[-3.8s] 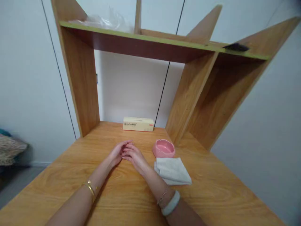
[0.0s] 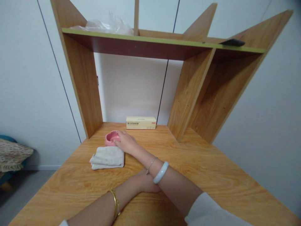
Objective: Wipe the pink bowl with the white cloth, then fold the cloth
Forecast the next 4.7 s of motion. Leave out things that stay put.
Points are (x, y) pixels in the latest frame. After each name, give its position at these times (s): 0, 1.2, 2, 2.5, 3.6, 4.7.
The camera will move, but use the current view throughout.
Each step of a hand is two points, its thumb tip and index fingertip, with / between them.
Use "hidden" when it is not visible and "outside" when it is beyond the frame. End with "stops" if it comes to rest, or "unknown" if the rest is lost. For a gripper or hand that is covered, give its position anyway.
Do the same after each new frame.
left hand: (164, 185)/(170, 182) (159, 170)/(154, 177) (159, 170)/(154, 177) (160, 170)/(154, 176) (160, 171)/(154, 177) (159, 176)/(154, 182)
right hand: (114, 140)/(115, 135) (145, 146)/(144, 147) (145, 146)/(144, 147) (144, 145)/(143, 147) (144, 145)/(143, 147) (128, 149)/(132, 154)

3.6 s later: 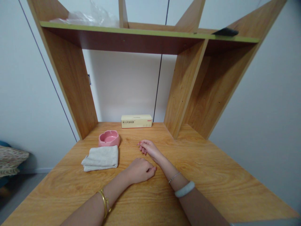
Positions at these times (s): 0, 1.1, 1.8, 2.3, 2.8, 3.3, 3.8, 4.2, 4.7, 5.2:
pink bowl: (109, 139) (109, 139) (109, 139) (111, 140) (129, 143) (137, 146) (139, 134) (137, 138) (141, 134) (137, 137)
white cloth: (101, 158) (101, 158) (101, 158) (150, 144) (139, 140) (141, 146) (147, 145) stops
left hand: (154, 169)/(150, 176) (153, 175)/(149, 182) (152, 159)/(144, 168) (105, 137)/(104, 131) (122, 138)/(125, 129) (132, 141)/(137, 131) (144, 146)/(136, 134) (140, 147)/(134, 138) (141, 144)/(134, 132) (137, 144)/(131, 137)
right hand: (139, 144)/(138, 146) (122, 149)/(126, 153) (159, 139)/(159, 136) (150, 134)/(149, 138) (138, 139)/(137, 137) (140, 145)/(143, 135) (146, 138)/(146, 132) (147, 138)/(152, 127) (148, 136)/(148, 130) (146, 136)/(151, 125)

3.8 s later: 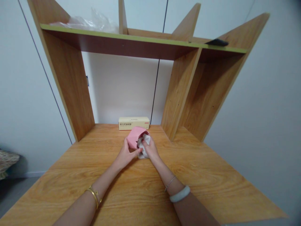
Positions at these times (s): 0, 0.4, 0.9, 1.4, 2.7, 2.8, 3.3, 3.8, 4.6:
left hand: (141, 148)/(133, 136) (137, 150)/(131, 140) (138, 146)/(131, 134) (134, 147)/(128, 140) (138, 153)/(133, 139) (138, 150)/(132, 137) (138, 148)/(130, 140) (138, 147)/(130, 134) (138, 150)/(131, 136)
right hand: (143, 141)/(143, 134) (144, 140)/(149, 129) (145, 138)/(145, 133) (143, 139)/(148, 127) (146, 140)/(151, 130) stops

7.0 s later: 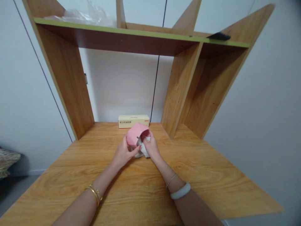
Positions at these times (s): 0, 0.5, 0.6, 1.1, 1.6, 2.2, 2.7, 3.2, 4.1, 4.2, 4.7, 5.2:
pink bowl: (136, 134) (136, 140) (135, 138) (135, 135) (136, 139) (135, 136) (134, 138) (134, 134) (135, 135) (134, 135) (121, 133) (152, 132)
white cloth: (143, 149) (144, 147) (143, 147) (142, 148) (144, 147) (143, 147) (142, 147) (142, 147) (141, 150) (140, 150) (138, 156) (138, 156)
left hand: (138, 146)/(132, 135) (137, 147)/(132, 136) (136, 145)/(131, 132) (136, 146)/(130, 135) (137, 148)/(132, 137) (137, 145)/(130, 135) (135, 145)/(130, 132) (135, 144)/(128, 129) (138, 145)/(132, 134) (135, 142)/(130, 135) (119, 132)/(119, 136) (129, 136)/(130, 136)
right hand: (142, 135)/(145, 129) (144, 139)/(147, 129) (145, 137)/(146, 129) (143, 138)/(147, 129) (146, 138)/(149, 130) (144, 137)/(149, 129) (143, 137)/(150, 127) (143, 136)/(150, 127) (144, 135)/(148, 128) (145, 134)/(149, 127) (133, 136)/(138, 128) (160, 132)/(157, 133)

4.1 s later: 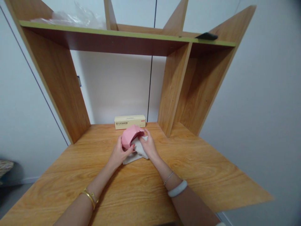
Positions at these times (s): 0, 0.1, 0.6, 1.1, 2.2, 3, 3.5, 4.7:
pink bowl: (131, 136) (130, 136) (114, 134) (147, 132) (152, 139) stops
white cloth: (138, 151) (137, 150) (135, 157) (135, 157) (133, 156) (163, 161) (167, 165) (149, 164)
left hand: (134, 145)/(128, 135) (131, 142)/(126, 136) (114, 133)/(115, 138) (125, 137)/(126, 137) (129, 143)/(130, 152) (139, 151)/(140, 155) (155, 166)/(158, 165) (127, 144)/(128, 151)
right hand: (140, 135)/(144, 128) (141, 134)/(145, 127) (129, 137)/(134, 128) (156, 131)/(153, 132) (143, 163)/(138, 155) (195, 152)/(193, 152) unknown

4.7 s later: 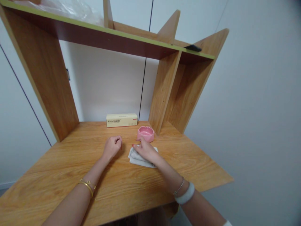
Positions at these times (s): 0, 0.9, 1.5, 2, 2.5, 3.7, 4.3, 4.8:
white cloth: (141, 158) (154, 154) stops
left hand: (120, 141)/(120, 147) (124, 147)/(124, 153) (120, 143)/(122, 146) (114, 139)/(113, 140) stops
right hand: (135, 146)/(137, 142) (154, 140)/(149, 137) (137, 140)/(130, 135) (114, 147)/(114, 141) (114, 149)/(112, 143) stops

